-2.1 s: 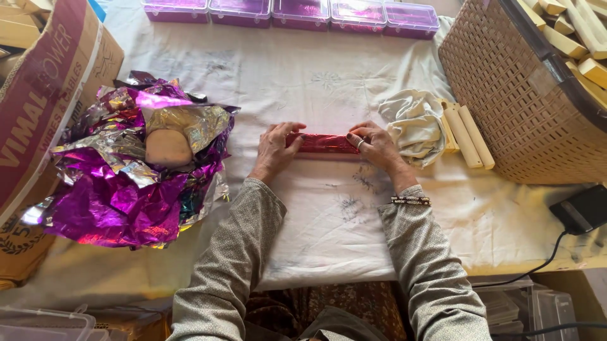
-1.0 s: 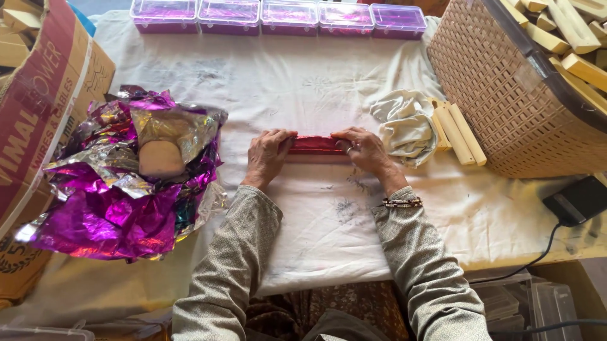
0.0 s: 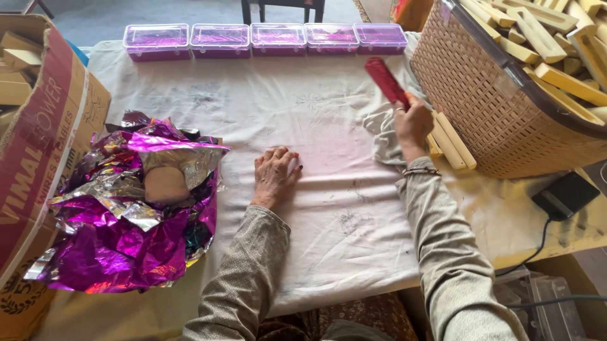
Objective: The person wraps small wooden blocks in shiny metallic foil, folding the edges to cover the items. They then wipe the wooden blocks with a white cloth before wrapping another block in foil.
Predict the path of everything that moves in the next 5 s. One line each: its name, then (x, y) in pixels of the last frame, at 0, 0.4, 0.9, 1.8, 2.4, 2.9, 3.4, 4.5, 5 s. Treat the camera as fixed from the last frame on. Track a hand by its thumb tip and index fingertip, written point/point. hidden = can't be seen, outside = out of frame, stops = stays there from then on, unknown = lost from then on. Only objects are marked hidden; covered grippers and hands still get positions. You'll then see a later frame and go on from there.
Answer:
red foil-wrapped block: (388, 83) (399, 74) (402, 83) (395, 79) (404, 88) stops
white wiping cloth: (385, 133) (385, 133) (385, 133) (385, 133) (390, 158) (440, 163) (440, 163) (440, 163) (416, 139)
slotted wooden block: (447, 143) (447, 143) (447, 143) (447, 143) (447, 143) (440, 128) (439, 128) (326, 171) (295, 152)
slotted wooden block: (457, 140) (457, 140) (457, 140) (457, 140) (457, 140) (451, 127) (450, 127) (325, 157) (290, 140)
left hand: (301, 168)/(296, 155) (299, 166)/(296, 153) (299, 167)/(296, 153) (302, 166)/(298, 153) (299, 168)/(297, 156) (299, 171)/(298, 158) (300, 171)/(298, 159) (319, 180)/(310, 151) (295, 164)/(279, 145)
right hand: (396, 102)/(407, 92) (406, 87)/(414, 83) (407, 97)/(413, 92) (389, 97)/(397, 94) (380, 144)/(384, 151) (445, 145)/(451, 133) (441, 154)/(459, 133) (364, 167)/(373, 139) (418, 137)/(418, 126)

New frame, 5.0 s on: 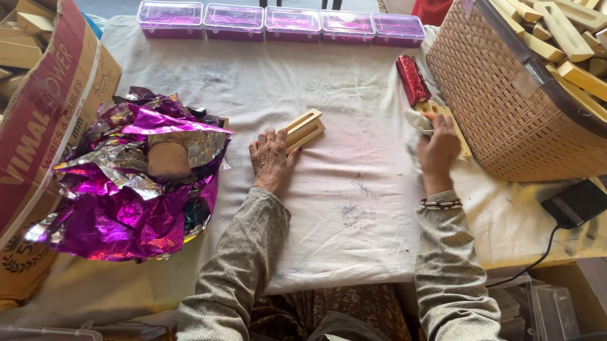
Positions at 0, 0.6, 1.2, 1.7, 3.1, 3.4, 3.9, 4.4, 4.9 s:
white wiping cloth: (420, 128) (358, 154) (338, 158) (366, 138) (320, 151) (360, 130) (333, 143) (317, 150) (335, 139)
slotted wooden block: (300, 138) (306, 137) (322, 146) (335, 154) (335, 156) (329, 152) (328, 152) (334, 146) (324, 148)
left hand: (299, 151)/(284, 131) (294, 138)/(285, 139) (331, 170)/(316, 127) (319, 164)/(326, 143) (309, 147)/(313, 141) (311, 150)/(308, 134) (318, 161)/(309, 125) (313, 152)/(312, 148) (317, 158)/(312, 150)
right hand: (425, 131)/(425, 121) (353, 173)/(349, 150) (337, 160)/(339, 139) (365, 140)/(373, 128) (313, 156)/(319, 139) (351, 130)/(364, 126) (328, 149)/(337, 135) (324, 147)/(328, 132) (336, 136)/(340, 128)

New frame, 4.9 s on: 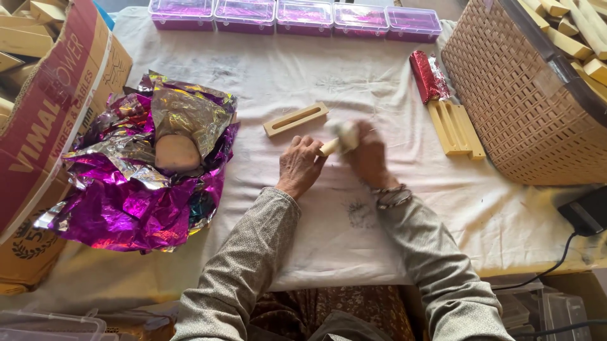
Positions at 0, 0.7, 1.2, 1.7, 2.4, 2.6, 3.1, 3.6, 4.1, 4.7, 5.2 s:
white wiping cloth: (345, 135) (363, 125) (363, 129) (340, 138) (358, 128) (374, 125) (355, 129) (343, 137) (381, 124) (385, 117) (366, 128)
slotted wooden block: (333, 145) (336, 141) (335, 146) (331, 147) (335, 141) (339, 145) (330, 147) (330, 149) (321, 128) stops
slotted wooden block: (296, 119) (296, 119) (296, 119) (296, 119) (296, 119) (296, 119) (296, 119) (296, 119) (297, 117) (342, 142) (337, 147)
left hand: (326, 154)/(320, 147) (330, 151)/(329, 141) (326, 155)/(320, 148) (325, 155)/(322, 146) (323, 149)/(315, 145) (321, 144)/(316, 149) (327, 160)/(315, 146) (325, 161)/(316, 148) (298, 140)/(287, 125) (325, 144)/(320, 142) (328, 152)/(324, 148)
right hand: (345, 133)/(349, 125) (355, 126)/(361, 118) (353, 135)/(365, 122) (336, 146)/(343, 129) (354, 134)/(366, 120) (365, 124)/(373, 118) (351, 137)/(358, 120) (343, 147)/(344, 130) (376, 129)/(388, 118) (380, 121)/(394, 107) (359, 132)/(371, 119)

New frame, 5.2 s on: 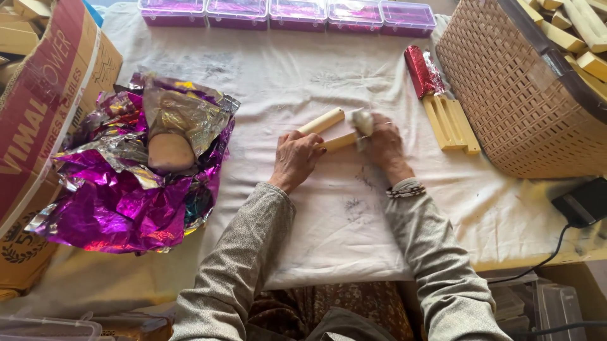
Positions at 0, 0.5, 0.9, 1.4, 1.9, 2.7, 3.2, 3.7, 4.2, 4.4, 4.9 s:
white wiping cloth: (362, 124) (330, 138) (355, 121) (372, 122) (353, 129) (352, 125) (330, 139) (335, 138) (367, 118) (323, 143) (358, 121)
slotted wooden block: (333, 144) (326, 155) (329, 146) (337, 146) (329, 145) (338, 143) (332, 149) (334, 150) (336, 150) (337, 155) (327, 143)
left hand: (324, 149)/(321, 145) (321, 148)/(318, 145) (324, 161)/(317, 141) (325, 160)/(316, 143) (323, 151)/(313, 137) (329, 162)/(319, 144) (324, 154)/(314, 140) (324, 148)/(316, 147) (319, 145)/(317, 148) (328, 152)/(320, 144) (321, 157)/(311, 138)
right hand: (355, 129)/(368, 115) (331, 152)/(334, 130) (351, 127)/(360, 114) (365, 125)/(375, 116) (348, 137)/(356, 124) (350, 132)/(358, 116) (331, 147)/(335, 128) (335, 136)/(342, 118) (361, 122)/(373, 113) (330, 142)/(334, 127) (353, 126)/(362, 112)

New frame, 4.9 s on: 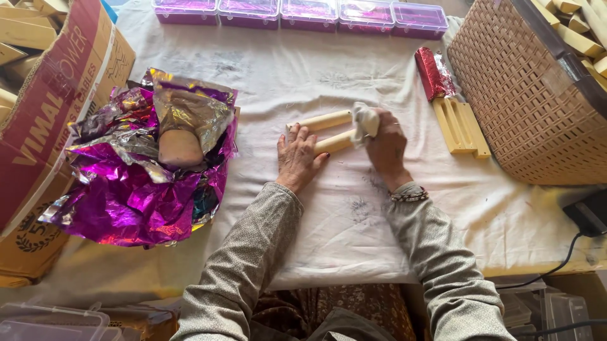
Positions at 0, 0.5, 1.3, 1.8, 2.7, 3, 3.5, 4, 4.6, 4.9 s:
white wiping cloth: (365, 122) (369, 128) (371, 122) (365, 129) (357, 128) (346, 135) (350, 136) (369, 120) (362, 126) (326, 146)
left hand: (327, 157)/(318, 139) (327, 158)/(319, 141) (330, 155)/(331, 136) (329, 153)/(325, 139) (328, 141)/(326, 138) (325, 143)/(324, 138) (332, 146)/(324, 148) (323, 138)/(321, 137) (329, 152)/(323, 140) (325, 153)/(318, 144)
right hand: (359, 128)/(369, 114) (365, 132)/(375, 118) (369, 126)/(374, 116) (359, 135)/(369, 118) (356, 132)/(363, 118) (344, 141)/(350, 126) (350, 131)/(358, 120) (367, 127)/(378, 113) (358, 130)/(366, 119) (329, 156)/(327, 134)

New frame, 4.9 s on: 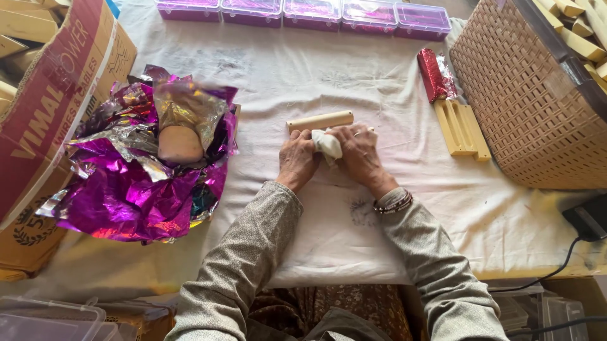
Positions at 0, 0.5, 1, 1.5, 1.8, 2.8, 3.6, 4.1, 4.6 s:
white wiping cloth: (327, 145) (346, 132) (375, 121) (373, 118) (335, 146) (386, 124) (342, 126) (371, 120) (330, 135)
slotted wooden block: (334, 140) (330, 142) (342, 128) (337, 135) (352, 137) (350, 117) (343, 135) (340, 145) (351, 149)
left hand: (326, 152)/(319, 143) (326, 154)/(318, 143) (327, 143)/(324, 146) (316, 135)/(322, 148) (326, 142)/(332, 150) (334, 143)/(333, 136) (317, 136)/(322, 127) (332, 149)/(322, 137) (311, 134)/(312, 128)
right hand: (330, 155)/(328, 133) (342, 138)/(352, 117) (361, 127)/(374, 114) (370, 123)/(375, 111) (328, 151)/(335, 134) (395, 116)/(390, 110) (338, 136)/(348, 122) (358, 123)/(363, 119) (328, 145)/(337, 128)

